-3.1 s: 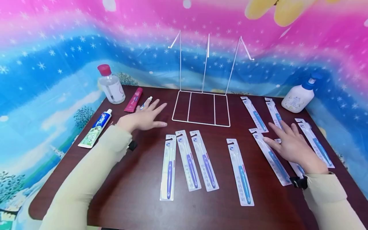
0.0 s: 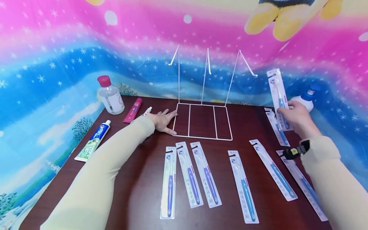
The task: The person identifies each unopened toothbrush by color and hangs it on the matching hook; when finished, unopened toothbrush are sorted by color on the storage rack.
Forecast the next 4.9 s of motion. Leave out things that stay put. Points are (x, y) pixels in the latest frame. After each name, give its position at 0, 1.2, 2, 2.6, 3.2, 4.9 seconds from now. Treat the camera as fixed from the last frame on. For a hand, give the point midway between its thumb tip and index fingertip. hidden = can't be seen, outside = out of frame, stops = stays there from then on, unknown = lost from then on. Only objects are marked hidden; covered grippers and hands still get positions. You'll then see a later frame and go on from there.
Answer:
packaged blue toothbrush: (280, 100) (254, 101) (243, 87) (235, 76) (233, 74) (233, 74)
right hand: (275, 107) (247, 112) (236, 93) (229, 83) (242, 90) unknown

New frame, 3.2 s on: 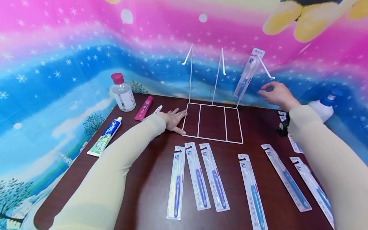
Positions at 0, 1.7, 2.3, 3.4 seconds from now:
packaged blue toothbrush: (290, 134) hidden (292, 107) (259, 92)

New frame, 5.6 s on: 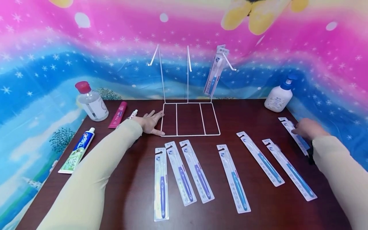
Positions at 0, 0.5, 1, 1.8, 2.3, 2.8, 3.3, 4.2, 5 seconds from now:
packaged blue toothbrush: (294, 135) hidden hidden (252, 96) (240, 96) (233, 96) (226, 86) (222, 80) (221, 80)

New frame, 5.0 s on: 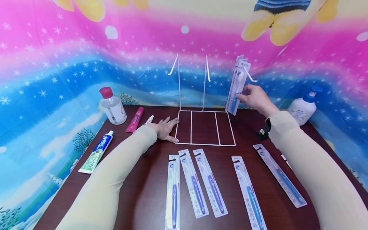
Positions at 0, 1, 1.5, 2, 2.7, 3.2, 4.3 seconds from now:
packaged blue toothbrush: (285, 159) (285, 159) (315, 188) (323, 177) (279, 120) (257, 107) (243, 94)
right hand: (235, 94) (296, 161) (300, 176) (309, 164) (279, 117) (258, 103) (243, 92)

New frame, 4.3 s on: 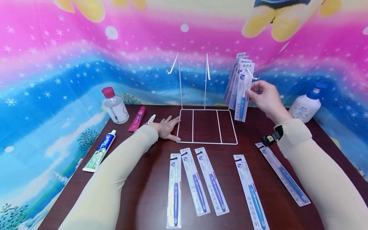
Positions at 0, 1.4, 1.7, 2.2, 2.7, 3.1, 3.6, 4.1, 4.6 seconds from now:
packaged blue toothbrush: (283, 174) (283, 174) (283, 174) (284, 173) (284, 158) (273, 121) (258, 106) (250, 103) (244, 97)
right hand: (244, 90) (255, 117) (264, 148) (269, 158) (270, 148) (267, 114) (253, 98) (245, 95) (238, 90)

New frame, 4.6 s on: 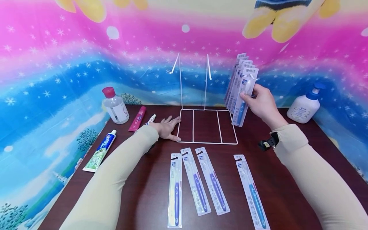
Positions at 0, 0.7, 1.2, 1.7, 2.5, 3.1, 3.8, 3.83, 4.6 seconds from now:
packaged blue toothbrush: (252, 192) (252, 192) (252, 192) (258, 192) (263, 140) (257, 106) (248, 101) (247, 101) (246, 98)
right hand: (239, 90) (241, 97) (245, 144) (246, 178) (256, 142) (249, 105) (240, 102) (239, 101) (238, 106)

